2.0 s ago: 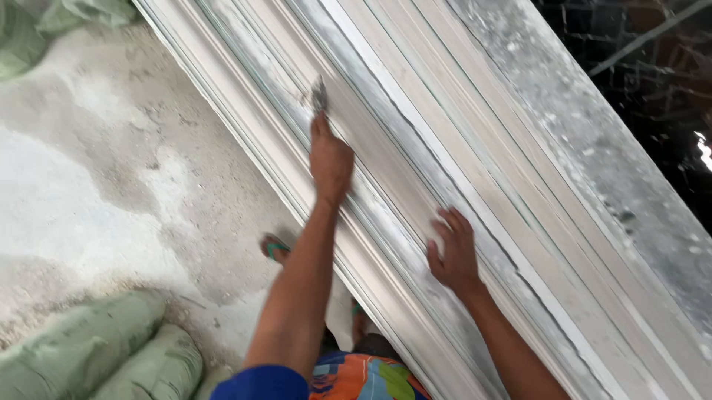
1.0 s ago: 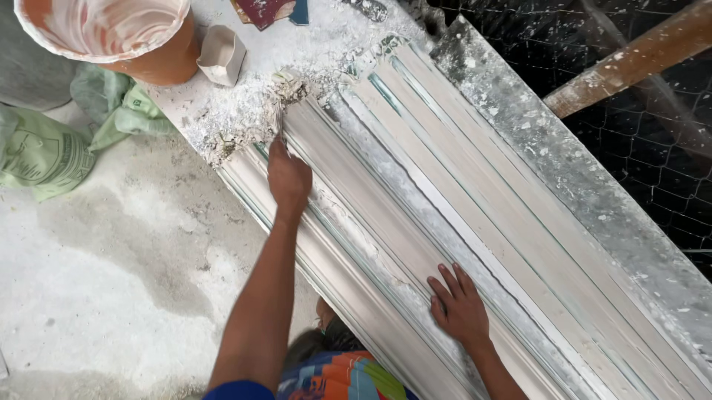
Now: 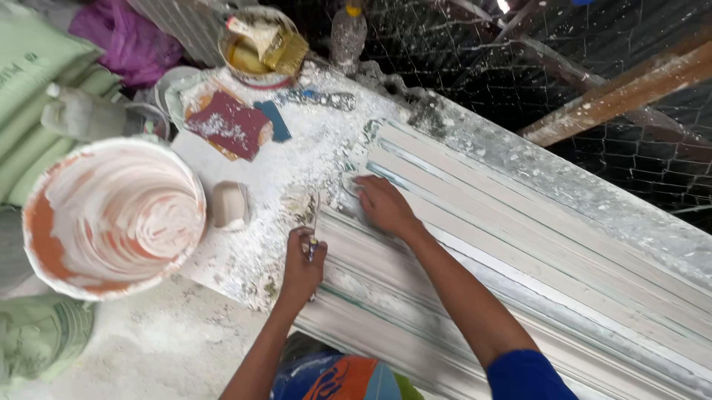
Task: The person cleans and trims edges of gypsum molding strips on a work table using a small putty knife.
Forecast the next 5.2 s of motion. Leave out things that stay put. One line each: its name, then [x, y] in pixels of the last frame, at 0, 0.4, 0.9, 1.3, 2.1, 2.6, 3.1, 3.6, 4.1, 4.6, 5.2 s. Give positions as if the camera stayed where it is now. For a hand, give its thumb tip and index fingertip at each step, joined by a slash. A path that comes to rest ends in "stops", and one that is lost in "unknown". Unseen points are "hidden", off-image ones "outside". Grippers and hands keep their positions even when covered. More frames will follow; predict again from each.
small putty knife: [314, 236] [310, 225] [337, 194] [344, 181] [350, 170] [355, 157] [355, 157] [363, 143] [360, 149] [368, 137] [374, 127]
left hand: [321, 243]/[313, 232] [312, 240]/[309, 200] [329, 221]/[345, 195] [336, 208]/[353, 182] [343, 195]/[359, 172] [347, 184]/[363, 161] [345, 181]/[361, 160] [356, 166]/[372, 144] [353, 173]/[367, 152] [358, 161]/[374, 141] [367, 145]/[382, 130]
right hand: [359, 193]/[354, 182] [352, 180]/[357, 178] [373, 183]/[384, 195] [377, 181]/[385, 194] [351, 151]/[359, 146] [392, 146]/[384, 156] [399, 150]/[394, 159] [401, 123]/[401, 133] [390, 149]/[396, 148] [391, 141]/[400, 147] [395, 146]/[399, 147]

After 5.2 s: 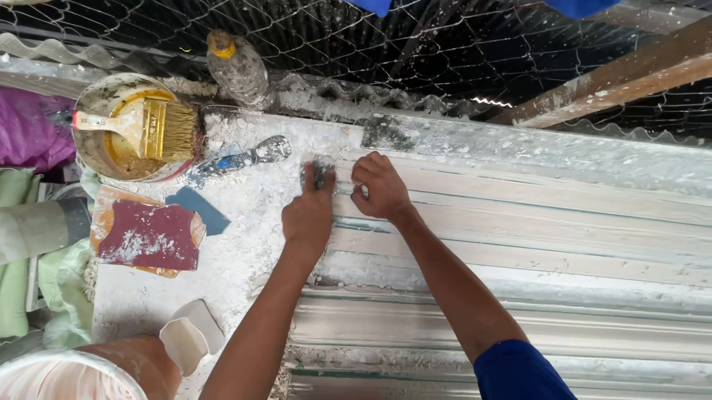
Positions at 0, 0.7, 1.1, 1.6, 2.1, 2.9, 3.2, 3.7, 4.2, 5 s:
small putty knife: [319, 178] [304, 212] [320, 182] [310, 178] [302, 350] [415, 284] [414, 276] [387, 277] [368, 275] [368, 280]
left hand: [319, 206]/[331, 175] [301, 244]/[317, 210] [322, 211]/[331, 185] [311, 201]/[323, 174] [305, 354]/[286, 326] [423, 294]/[407, 264] [405, 274]/[398, 258] [375, 274]/[369, 256] [370, 273]/[349, 255] [368, 278]/[352, 260]
right hand: [355, 186]/[359, 187] [358, 162]/[363, 158] [373, 185]/[378, 186] [413, 305]/[428, 303] [383, 374]/[396, 384] [429, 310]/[417, 278] [424, 295]/[409, 270] [392, 296]/[380, 268] [374, 294]/[360, 268] [370, 300]/[358, 276]

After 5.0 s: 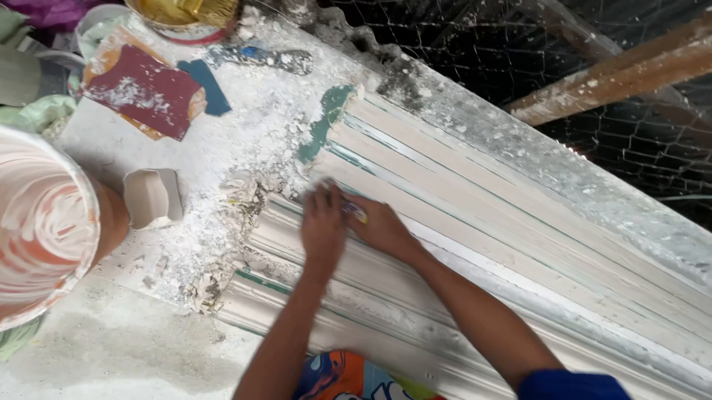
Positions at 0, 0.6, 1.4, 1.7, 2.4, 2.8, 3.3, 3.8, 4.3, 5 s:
small putty knife: [343, 203] [308, 198] [367, 228] [363, 216] [376, 215] [464, 252] [384, 224] [462, 256] [504, 277] [479, 272]
left hand: [342, 208]/[334, 185] [305, 202]/[300, 176] [350, 255]/[379, 238] [336, 230]/[363, 232] [351, 220]/[374, 229] [446, 265]/[441, 265] [359, 223]/[384, 236] [441, 257]/[458, 268] [483, 279]/[501, 289] [459, 273]/[479, 284]
right hand: [342, 213]/[337, 194] [308, 214]/[303, 188] [436, 328]/[452, 314] [471, 341]/[499, 341] [474, 340]/[505, 342] [474, 338]/[505, 341] [479, 342]/[508, 343] [479, 342]/[509, 344] [478, 340]/[509, 344] [607, 396]/[632, 398]

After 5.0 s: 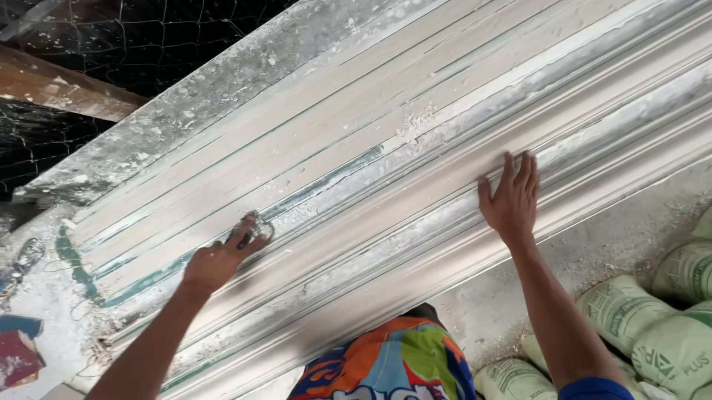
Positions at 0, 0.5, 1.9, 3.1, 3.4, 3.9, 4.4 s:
small putty knife: [250, 232] [368, 163] [413, 141] [606, 26] [441, 130] [442, 125] [622, 17]
left hand: [227, 257]/[264, 239] [363, 187]/[386, 173] [390, 161]/[420, 149] [589, 54]/[608, 38] [424, 157]/[447, 137] [427, 149]/[449, 128] [616, 37]/[618, 29]
right hand: [480, 180]/[507, 153] [483, 181]/[506, 156] [635, 113]/[648, 90] [665, 113]/[669, 90] outside outside outside

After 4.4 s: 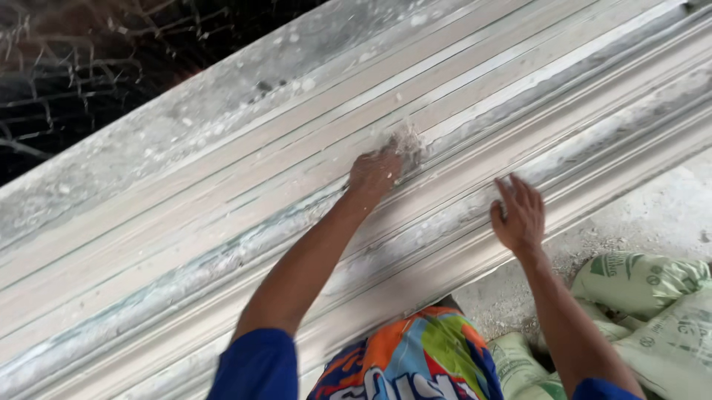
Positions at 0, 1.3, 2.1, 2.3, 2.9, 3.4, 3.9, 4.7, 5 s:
small putty knife: [400, 150] [369, 179] [421, 131] [376, 172] [367, 168] [373, 168] [417, 141] [407, 144] [461, 122]
left hand: [396, 167]/[401, 158] [346, 203]/[367, 188] [408, 152]/[428, 140] [356, 195]/[383, 176] [348, 190]/[368, 179] [357, 195]/[378, 176] [404, 165]/[422, 148] [393, 165]/[416, 153] [440, 143]/[464, 128]
right hand: [494, 199]/[494, 176] [585, 145]/[587, 126] [596, 146]/[594, 127] [591, 148]/[589, 134] [591, 148]/[586, 142] [594, 146]/[589, 143] [590, 151]/[587, 144] [594, 149]/[591, 145] [598, 148]/[593, 146]

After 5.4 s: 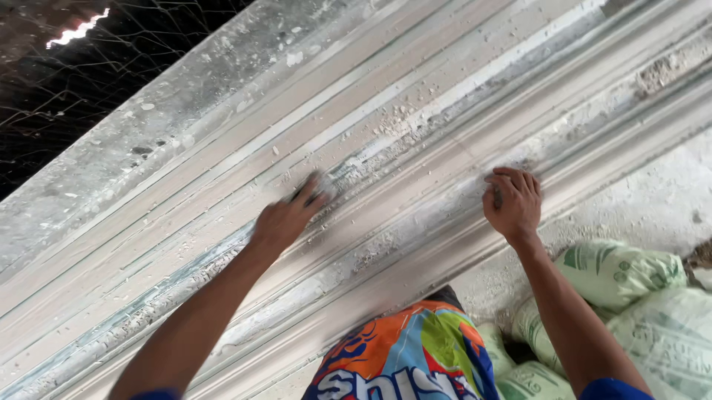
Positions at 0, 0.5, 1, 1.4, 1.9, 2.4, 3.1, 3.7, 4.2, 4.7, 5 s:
small putty knife: [314, 190] [313, 192] [384, 138] [452, 87] [398, 133] [399, 132] [406, 126] [433, 118] [449, 104] [460, 89] [445, 106]
left hand: [294, 217]/[323, 193] [292, 217]/[321, 198] [365, 159]/[392, 144] [419, 129]/[448, 106] [413, 136]/[393, 110] [382, 156]/[411, 137] [390, 160]/[413, 133] [410, 144]/[435, 125] [428, 136]/[457, 112] [443, 116]/[466, 97] [429, 136]/[453, 119]
right hand: [491, 185]/[489, 182] [490, 185]/[490, 181] [495, 188]/[491, 184] [504, 192]/[495, 187] [639, 79]/[651, 49] [630, 88]/[641, 60] [631, 88]/[642, 63] [638, 85]/[643, 62] [639, 85]/[645, 61] [632, 86]/[641, 60] [635, 90]/[649, 60]

